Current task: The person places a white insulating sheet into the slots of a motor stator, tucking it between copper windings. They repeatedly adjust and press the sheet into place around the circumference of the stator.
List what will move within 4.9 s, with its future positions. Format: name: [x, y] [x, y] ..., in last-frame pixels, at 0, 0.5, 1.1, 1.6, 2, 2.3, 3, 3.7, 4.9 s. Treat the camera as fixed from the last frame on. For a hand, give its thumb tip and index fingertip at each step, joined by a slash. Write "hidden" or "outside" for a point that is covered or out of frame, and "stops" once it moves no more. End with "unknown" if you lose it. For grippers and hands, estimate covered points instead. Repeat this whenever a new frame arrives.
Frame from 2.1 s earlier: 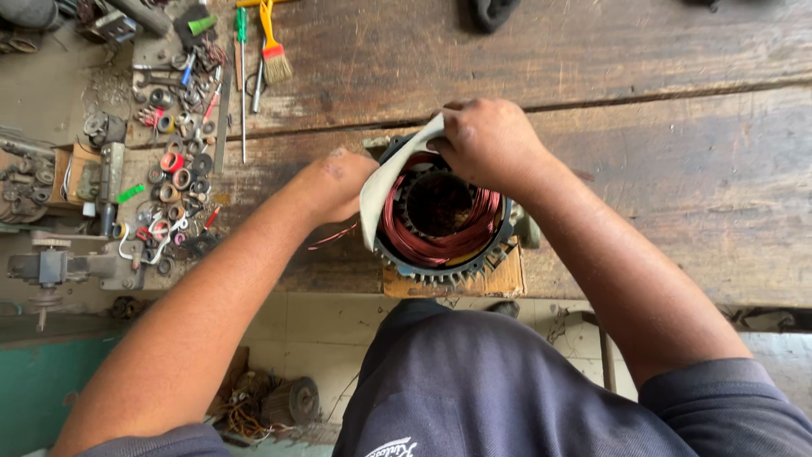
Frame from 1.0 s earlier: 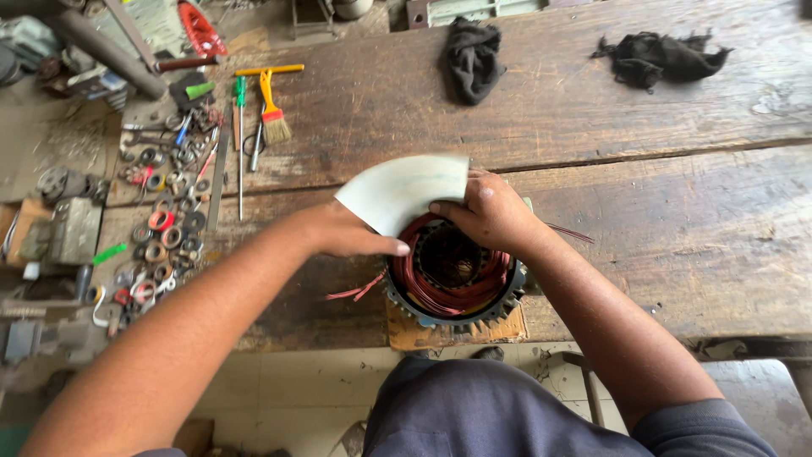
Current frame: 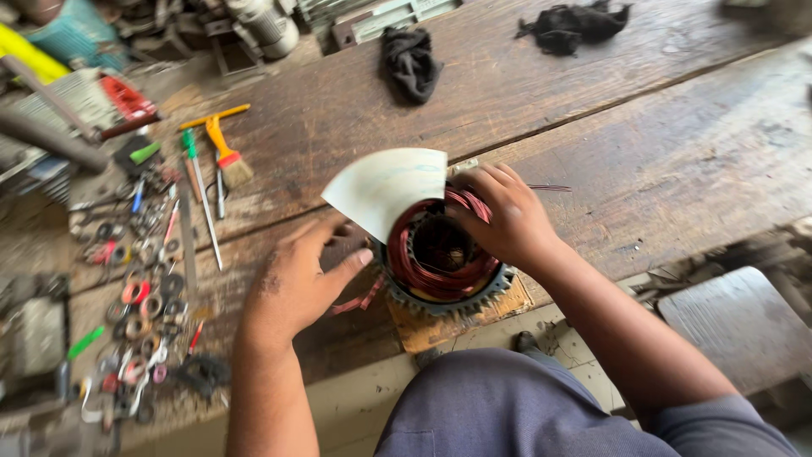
white insulating sheet: [387, 187] [339, 187] [340, 186] [332, 200] [336, 177] [368, 187] [369, 179] [384, 166] [359, 181]
left hand: [367, 257]/[354, 217] [368, 221]/[349, 214] [366, 230]/[354, 230] [362, 234]/[347, 233] [376, 222]/[353, 210] [373, 221]/[350, 216] [364, 239]/[353, 235] [368, 233]/[359, 230] [368, 224]/[355, 213]
right hand: [452, 214]/[455, 184] [408, 199]/[405, 180] [394, 193]/[398, 179] [389, 195]/[389, 179] [397, 191]/[404, 173] [404, 188]/[414, 178] [408, 187]/[422, 171] [413, 183]/[429, 172] [402, 192]/[417, 173]

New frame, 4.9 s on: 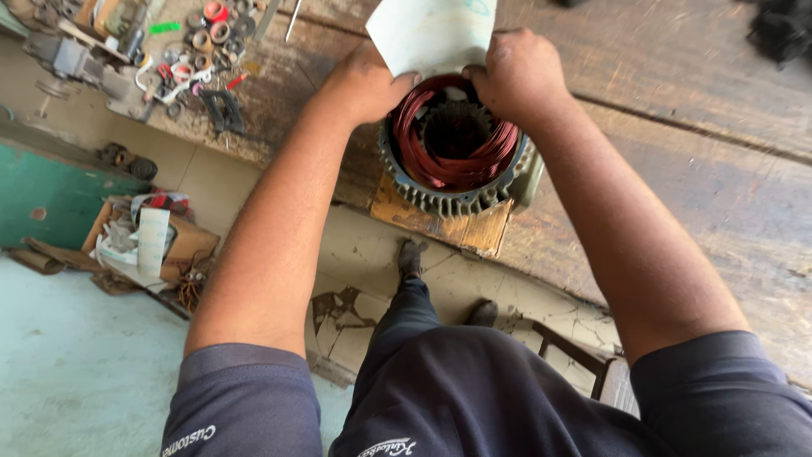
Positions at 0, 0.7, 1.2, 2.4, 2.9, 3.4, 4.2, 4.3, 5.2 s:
white insulating sheet: [434, 28] [423, 33] [414, 6] [408, 25] [415, 8] [423, 5] stops
left hand: [413, 77]/[412, 61] [409, 84]/[406, 70] [421, 65]/[419, 36] [409, 76]/[406, 47] [396, 66]/[385, 50] [379, 77]/[354, 23] [382, 87]/[361, 37] [382, 87]/[361, 35] [355, 51]/[369, 37]
right hand: [467, 72]/[495, 65] [468, 72]/[484, 59] [458, 62]/[480, 21] [462, 71]/[473, 50] [469, 166]/[497, 102] [510, 231]/[516, 202] [509, 246]/[509, 204] [543, 335]/[535, 298] [499, 105]/[548, 47]

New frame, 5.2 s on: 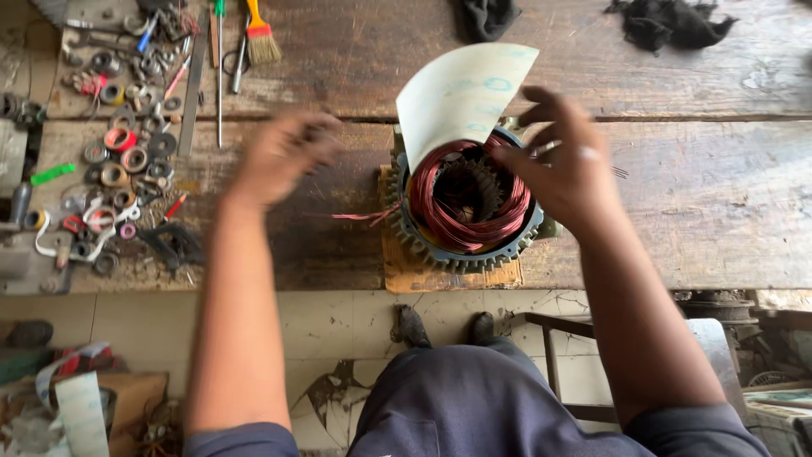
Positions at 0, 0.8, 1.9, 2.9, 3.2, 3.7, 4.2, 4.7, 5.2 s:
white insulating sheet: [459, 99] [464, 99] [480, 107] [466, 101] [459, 102] stops
left hand: [333, 145]/[335, 126] [437, 162]/[426, 150] [428, 166]/[422, 159] [423, 173]/[421, 146] [373, 193]/[376, 164] [418, 263]/[375, 235] [426, 251]/[369, 231] [415, 246]/[372, 232] [392, 219]/[358, 192]
right hand: [502, 157]/[529, 98] [479, 146]/[487, 131] [478, 146]/[483, 138] [482, 145]/[491, 126] [469, 202]/[482, 190] [470, 222]/[485, 217] [501, 234]/[516, 225] [521, 207]/[523, 141] [507, 227]/[535, 160]

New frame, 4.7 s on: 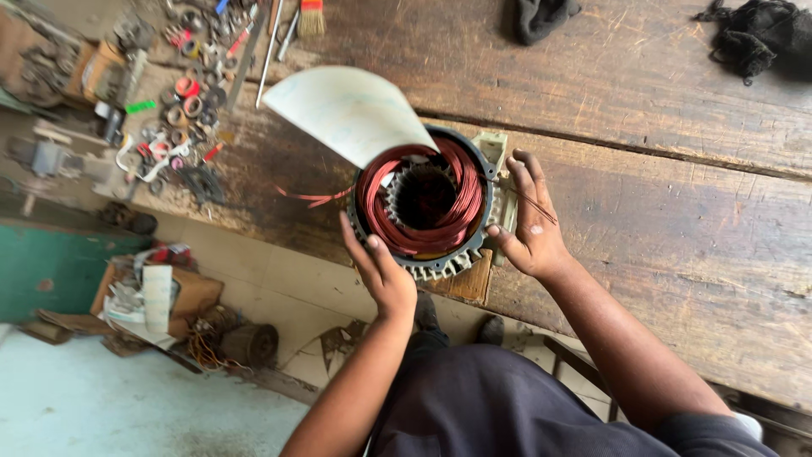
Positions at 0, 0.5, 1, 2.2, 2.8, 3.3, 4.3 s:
white insulating sheet: [355, 113] [355, 113] [355, 113] [355, 113] [355, 113] [381, 113] [373, 98]
left hand: [373, 239]/[344, 215] [358, 209]/[344, 175] [371, 215]/[348, 184] [374, 215]/[347, 176] [361, 179]/[333, 150] [393, 130]/[388, 107] [397, 113]/[401, 98]
right hand: [490, 229]/[515, 160] [478, 245]/[524, 183] [476, 253]/[529, 173] [481, 237]/[526, 160] [476, 215]/[488, 193] [389, 123]/[392, 83] [402, 105]/[404, 103]

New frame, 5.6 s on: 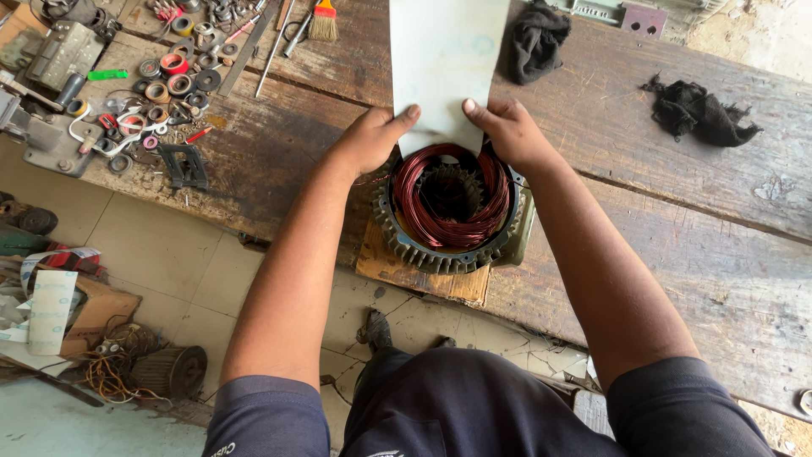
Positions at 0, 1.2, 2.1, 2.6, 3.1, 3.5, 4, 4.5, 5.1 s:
white insulating sheet: [444, 66] [437, 74] [441, 74] [439, 80] [439, 83] [431, 84] [430, 111] [430, 108] [428, 77]
left hand: [424, 103]/[424, 123] [426, 106]/[427, 116] [421, 110]/[407, 118] [420, 111]/[412, 118] [416, 115]/[405, 124] [416, 128]/[403, 110] [412, 130]/[388, 97] [412, 129]/[389, 106] [422, 143]/[408, 95]
right hand: [457, 94]/[448, 111] [442, 82]/[435, 90] [445, 123]/[442, 88] [452, 128]/[456, 91] [448, 128]/[446, 93] [447, 130]/[460, 88] [450, 127]/[462, 93] [440, 125]/[449, 104] [444, 130]/[451, 97]

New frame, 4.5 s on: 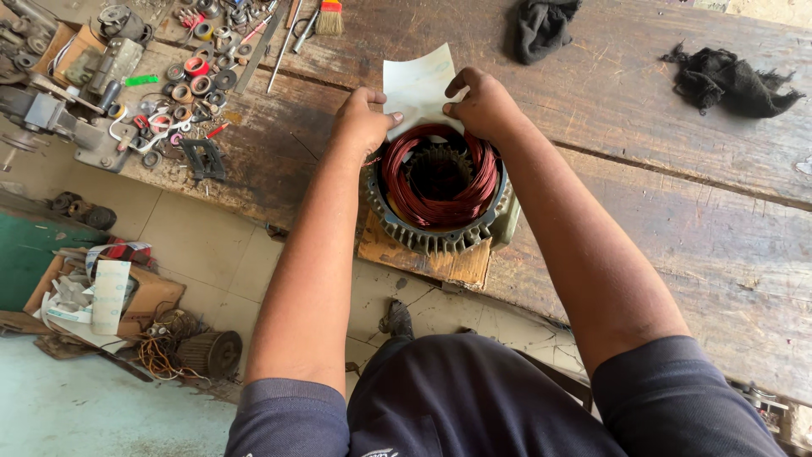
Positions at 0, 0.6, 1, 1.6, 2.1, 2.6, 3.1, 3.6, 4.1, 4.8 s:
white insulating sheet: [420, 89] [412, 58] [416, 59] [414, 61] [412, 64] [419, 62] [417, 51] [401, 22] [408, 66] [393, 327]
left hand: [407, 112]/[385, 91] [415, 125]/[401, 78] [411, 121]/[402, 108] [410, 120]/[402, 112] [409, 121]/[399, 111] [416, 115]/[400, 110] [421, 107]/[404, 84] [383, 106]/[396, 103] [376, 137]/[389, 136] [389, 285]/[402, 279]
right hand: [431, 106]/[441, 85] [432, 109]/[440, 76] [424, 117]/[431, 74] [432, 115]/[439, 98] [429, 118]/[441, 94] [427, 116]/[437, 85] [425, 112]/[441, 83] [443, 99]/[436, 83] [434, 137]/[434, 126] [405, 313]/[418, 295]

